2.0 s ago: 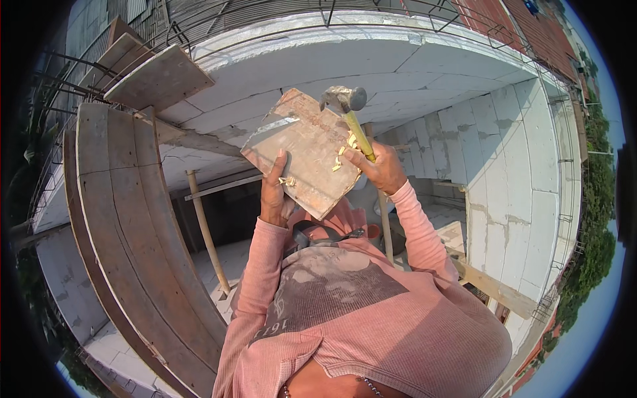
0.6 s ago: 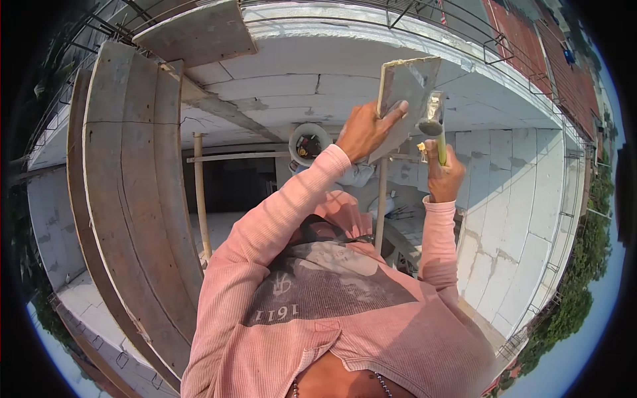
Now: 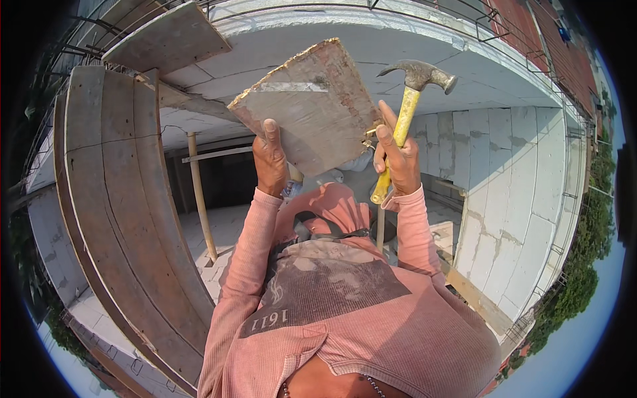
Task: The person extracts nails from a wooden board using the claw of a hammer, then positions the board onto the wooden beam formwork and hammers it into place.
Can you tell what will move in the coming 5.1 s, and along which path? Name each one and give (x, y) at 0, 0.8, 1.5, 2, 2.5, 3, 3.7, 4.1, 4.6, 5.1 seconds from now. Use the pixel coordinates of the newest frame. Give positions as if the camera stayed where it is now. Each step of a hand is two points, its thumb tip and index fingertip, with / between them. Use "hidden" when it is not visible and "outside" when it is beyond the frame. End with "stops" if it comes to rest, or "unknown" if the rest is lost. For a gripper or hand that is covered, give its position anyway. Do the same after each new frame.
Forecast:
small notched plywood board: (309, 107) (269, 173) (258, 175) (249, 169) (249, 166) (80, 227) hidden (42, 140) (70, 124) (72, 113)
yellow-handled claw hammer: (406, 111) (308, 218) (360, 62) (333, 35) (331, 38) outside hidden hidden (58, 110) (66, 99)
left hand: (269, 123)/(285, 123) (245, 202)/(246, 192) (228, 198)/(231, 194) (209, 213)/(215, 199) (206, 217)/(202, 196) (86, 361)/(64, 328) unknown
right hand: (382, 127)/(379, 110) (319, 206)/(301, 193) (357, 58)/(354, 39) (324, 26)/(325, 11) (343, 37)/(321, 25) outside/(273, 2) unknown

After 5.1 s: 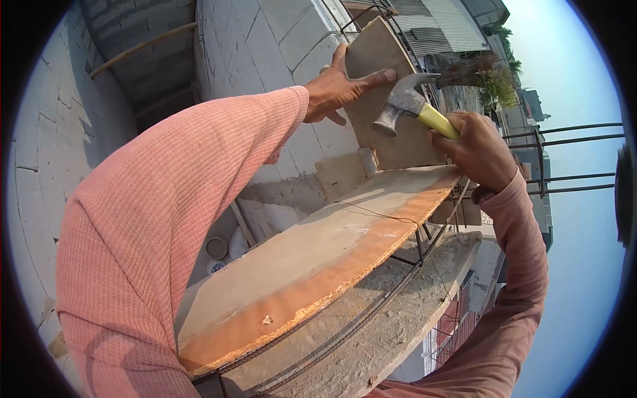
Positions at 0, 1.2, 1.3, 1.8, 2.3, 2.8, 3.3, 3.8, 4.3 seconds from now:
small notched plywood board: (393, 99) (398, 108) (400, 112) (397, 117) (398, 114) (392, 121) (391, 119) (393, 111) (388, 107)
yellow-handled claw hammer: (430, 116) (339, 43) (334, 51) (333, 56) (341, 37) (323, 66) (319, 73) (438, 78) (408, 56)
small metal nail: hidden hidden hidden (345, 92) (358, 90) (359, 93) (359, 96) (360, 100) (350, 99)
left hand: (397, 79)/(341, 51) (363, 102)/(353, 103) (359, 100)/(354, 101) (358, 98)/(347, 87) (357, 99)/(352, 97) (356, 96)/(356, 96) (352, 95)/(349, 92) (358, 100)/(349, 99) (351, 95)/(341, 94)
right hand: (435, 132)/(448, 138) (334, 63)/(334, 67) (327, 70)/(329, 75) (337, 79)/(346, 80) (353, 51)/(355, 50) (350, 84)/(349, 87) (345, 88)/(344, 86) (362, 45)/(356, 50) (435, 88)/(438, 60)

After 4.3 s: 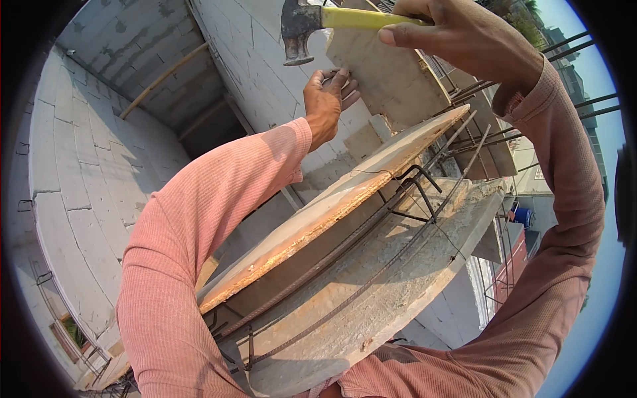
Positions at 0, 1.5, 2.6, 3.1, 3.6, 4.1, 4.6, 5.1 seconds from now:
small notched plywood board: (388, 72) (381, 70) (380, 71) (380, 71) (378, 68) (382, 68) (379, 67) (377, 61)
yellow-handled claw hammer: (363, 19) (350, 53) (314, 46) (318, 52) (363, 67) (354, 54) (318, 57) (350, 70)
left hand: (347, 70)/(341, 72) (349, 71)/(344, 73) (372, 102)/(371, 91) (368, 103)/(368, 92) (368, 105)/(369, 90) stops
right hand: (396, 38)/(400, 11) (385, 52)/(374, 42) (372, 43)/(349, 27) (369, 51)/(354, 39) (381, 61)/(362, 45) (382, 46)/(374, 39) (355, 55)/(347, 44) (374, 59)/(363, 54)

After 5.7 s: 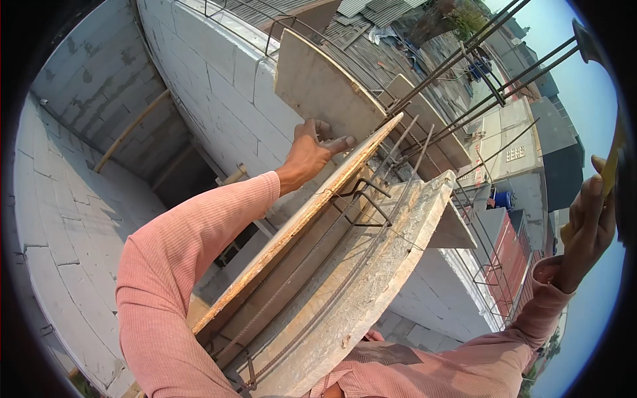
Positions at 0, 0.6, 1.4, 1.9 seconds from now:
yellow-handled claw hammer: (612, 149) (602, 260) (398, 322) (340, 318)
left hand: (353, 140)/(324, 133) (318, 139)/(312, 140) (375, 294)/(334, 188) (287, 326)/(239, 272)
right hand: (597, 179)/(594, 158) (581, 281)/(581, 264) (394, 332)/(388, 338) (337, 323)/(333, 329)

